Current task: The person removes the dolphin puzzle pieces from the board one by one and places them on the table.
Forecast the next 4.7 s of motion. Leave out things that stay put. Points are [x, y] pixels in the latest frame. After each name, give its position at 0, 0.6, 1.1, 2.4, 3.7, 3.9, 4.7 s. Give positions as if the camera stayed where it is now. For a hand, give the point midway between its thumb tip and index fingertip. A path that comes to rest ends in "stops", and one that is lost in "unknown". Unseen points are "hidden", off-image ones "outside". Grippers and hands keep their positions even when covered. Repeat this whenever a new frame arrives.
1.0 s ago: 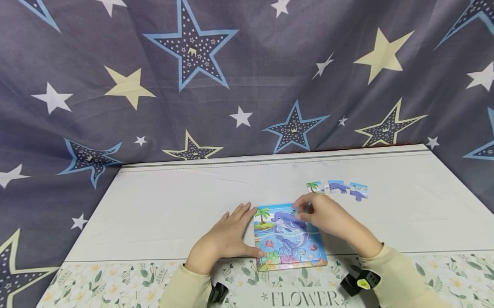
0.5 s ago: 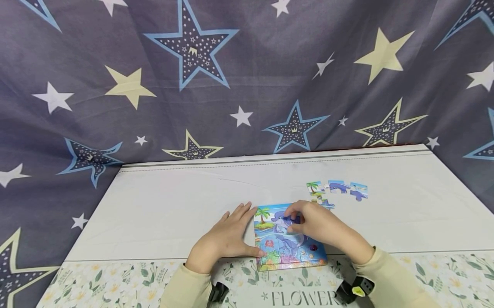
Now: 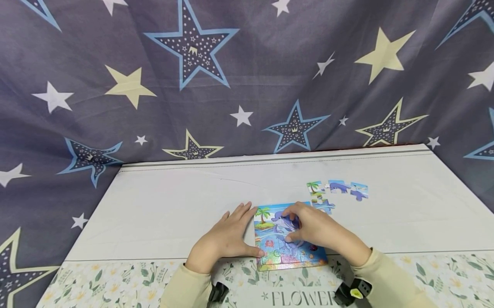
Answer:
puzzle piece with small dolphin's head: [286, 228] [286, 228] [286, 227] [288, 230] [324, 210] [329, 207] [343, 204]
right hand: [278, 227] [280, 228] [279, 228] [282, 218] [317, 197] [324, 195] [335, 192]

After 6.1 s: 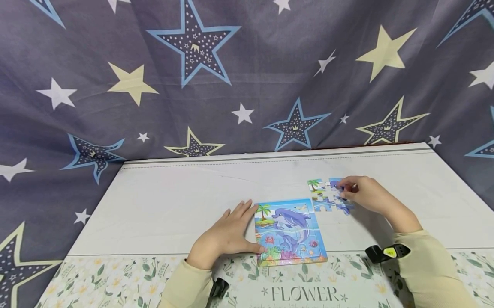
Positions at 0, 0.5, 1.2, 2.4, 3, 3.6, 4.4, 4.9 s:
puzzle piece with dolphin's body: [308, 225] [308, 225] [308, 225] [308, 225] [304, 225] [307, 224] [321, 220] [345, 212]
right hand: [331, 190] [318, 192] [301, 209] [294, 228] [294, 227] [297, 229] [311, 220] [336, 213]

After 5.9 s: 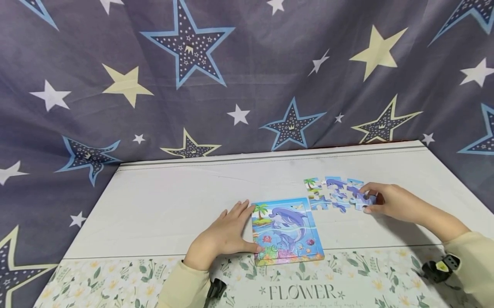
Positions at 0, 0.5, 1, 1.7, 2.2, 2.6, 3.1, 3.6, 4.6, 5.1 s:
right hand: [354, 202] [353, 202] [354, 201] [326, 204] [306, 216] [290, 227] [273, 235] [264, 242] [262, 245] [264, 237]

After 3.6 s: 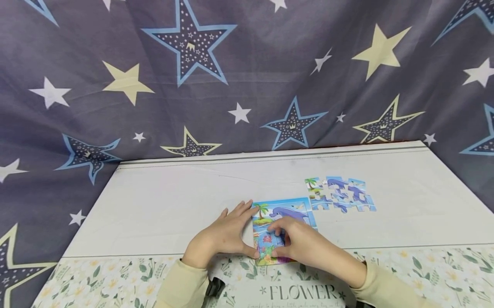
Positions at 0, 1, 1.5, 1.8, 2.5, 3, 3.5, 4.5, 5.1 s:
puzzle piece with crab and green seaweed: [267, 246] [268, 245] [268, 245] [269, 245] [270, 244] [280, 238] [298, 230] [324, 214] [328, 219]
right hand: [265, 241] [263, 244] [265, 236] [264, 235] [264, 232] [272, 226] [290, 218] [316, 204] [319, 209]

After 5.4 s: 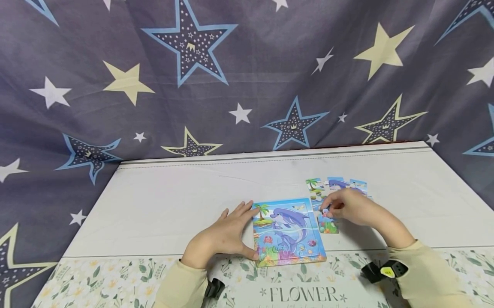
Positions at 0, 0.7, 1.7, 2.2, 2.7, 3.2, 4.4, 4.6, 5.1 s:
puzzle piece with pink coral: [288, 249] [288, 249] [288, 249] [288, 249] [288, 249] [287, 248] [289, 246] [294, 242] [307, 230]
right hand: [318, 211] [312, 209] [283, 234] [280, 244] [280, 249] [279, 247] [281, 236] [284, 233] [298, 220]

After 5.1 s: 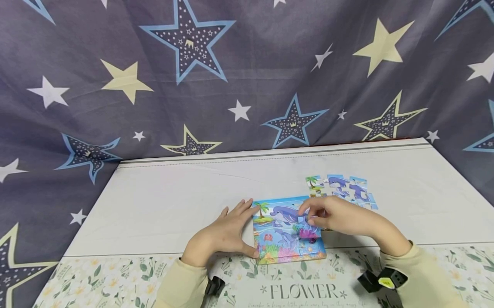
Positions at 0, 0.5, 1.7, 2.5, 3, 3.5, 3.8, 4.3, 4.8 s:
puzzle piece with pink coral: [307, 228] [327, 218] [351, 219] [351, 221] [352, 223] hidden hidden hidden hidden
right hand: [298, 218] [316, 208] [340, 212] [340, 214] [331, 212] [309, 224] [301, 232] [296, 238] [298, 238]

